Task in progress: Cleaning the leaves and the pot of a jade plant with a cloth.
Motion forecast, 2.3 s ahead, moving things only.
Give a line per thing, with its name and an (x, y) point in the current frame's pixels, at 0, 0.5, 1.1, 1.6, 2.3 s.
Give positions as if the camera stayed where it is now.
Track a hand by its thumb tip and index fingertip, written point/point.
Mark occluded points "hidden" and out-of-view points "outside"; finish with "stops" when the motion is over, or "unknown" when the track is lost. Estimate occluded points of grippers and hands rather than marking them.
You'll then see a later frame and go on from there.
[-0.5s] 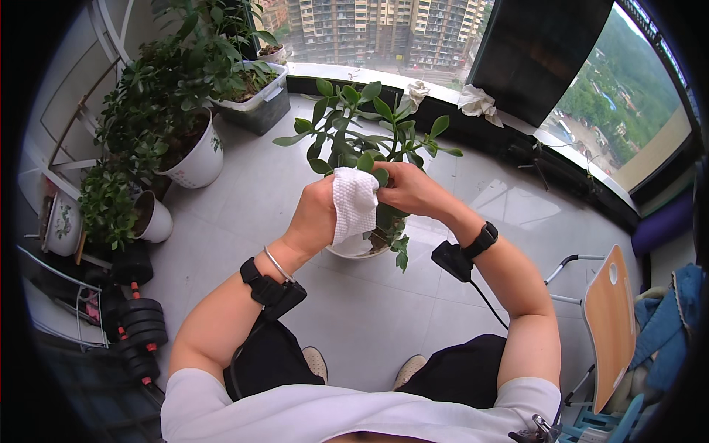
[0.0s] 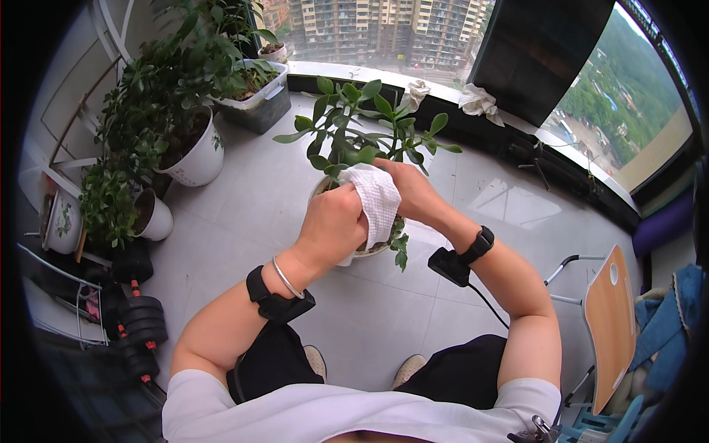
white cleaning cloth: (376, 199) (266, 163) (326, 178) (306, 169) (320, 198)
left hand: (375, 208)/(371, 201) (253, 148)/(267, 140) (324, 161)/(333, 156) (301, 154)/(310, 150) (315, 177)/(324, 176)
right hand: (368, 191)/(366, 169) (385, 174)/(382, 172) (380, 174)/(377, 172) (381, 173)/(379, 171) (390, 169)/(384, 168)

